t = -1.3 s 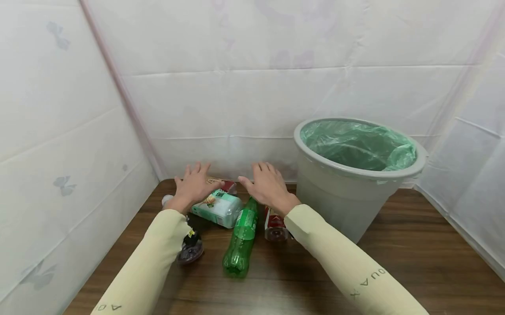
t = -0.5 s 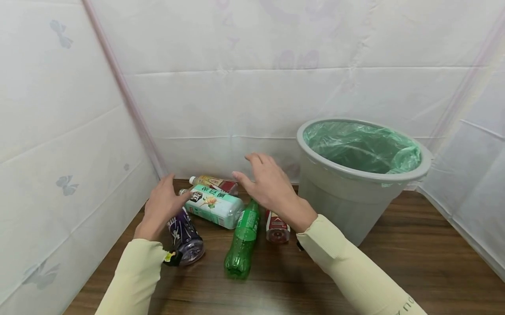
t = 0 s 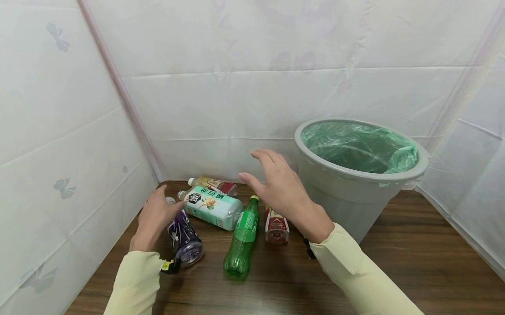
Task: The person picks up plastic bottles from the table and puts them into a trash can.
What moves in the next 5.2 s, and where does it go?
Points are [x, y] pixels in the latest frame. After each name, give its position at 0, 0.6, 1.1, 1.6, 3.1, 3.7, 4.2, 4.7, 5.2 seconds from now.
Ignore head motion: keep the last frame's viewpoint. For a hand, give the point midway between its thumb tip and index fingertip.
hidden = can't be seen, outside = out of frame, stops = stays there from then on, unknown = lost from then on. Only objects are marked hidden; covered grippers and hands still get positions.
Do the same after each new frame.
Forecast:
purple-label plastic bottle: [182, 234] [182, 234] [182, 234] [182, 234] [183, 229] [179, 212] [188, 205] [200, 202] [222, 197]
left hand: [167, 194] [161, 201] [159, 209] [159, 209] [160, 211] [156, 192] [160, 183] [171, 178] [189, 173]
right hand: [240, 165] [260, 154] [311, 138] [396, 131] [420, 163] stops

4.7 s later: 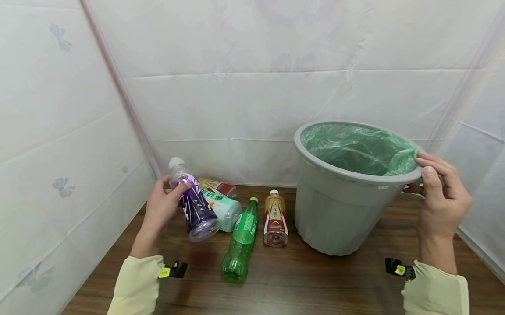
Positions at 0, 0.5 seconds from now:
purple-label plastic bottle: [193, 201] [211, 197]
left hand: [170, 178] [188, 173]

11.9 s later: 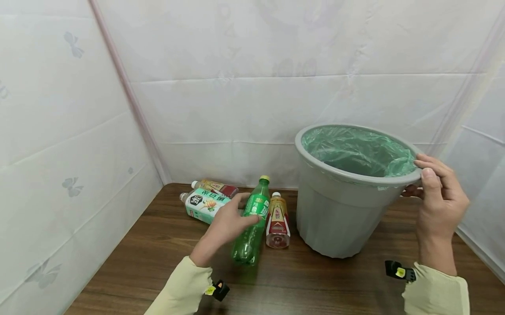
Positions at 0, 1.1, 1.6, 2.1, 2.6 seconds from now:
green Sprite bottle: [252, 221] [268, 195] [274, 177] [283, 160] [297, 148]
left hand: [249, 205] [256, 176] [260, 157] [270, 140] [286, 129]

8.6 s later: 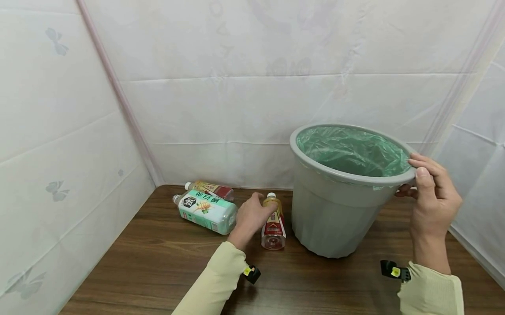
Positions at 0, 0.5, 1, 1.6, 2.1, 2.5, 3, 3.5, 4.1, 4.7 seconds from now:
red and gold label bottle: [273, 222] [273, 222] [272, 223] [270, 222] [269, 218] [269, 212] [269, 207] [269, 198] [272, 178] [279, 151]
left hand: [263, 200] [263, 209] [261, 210] [260, 209] [258, 206] [257, 200] [256, 193] [255, 184] [255, 164] [261, 137]

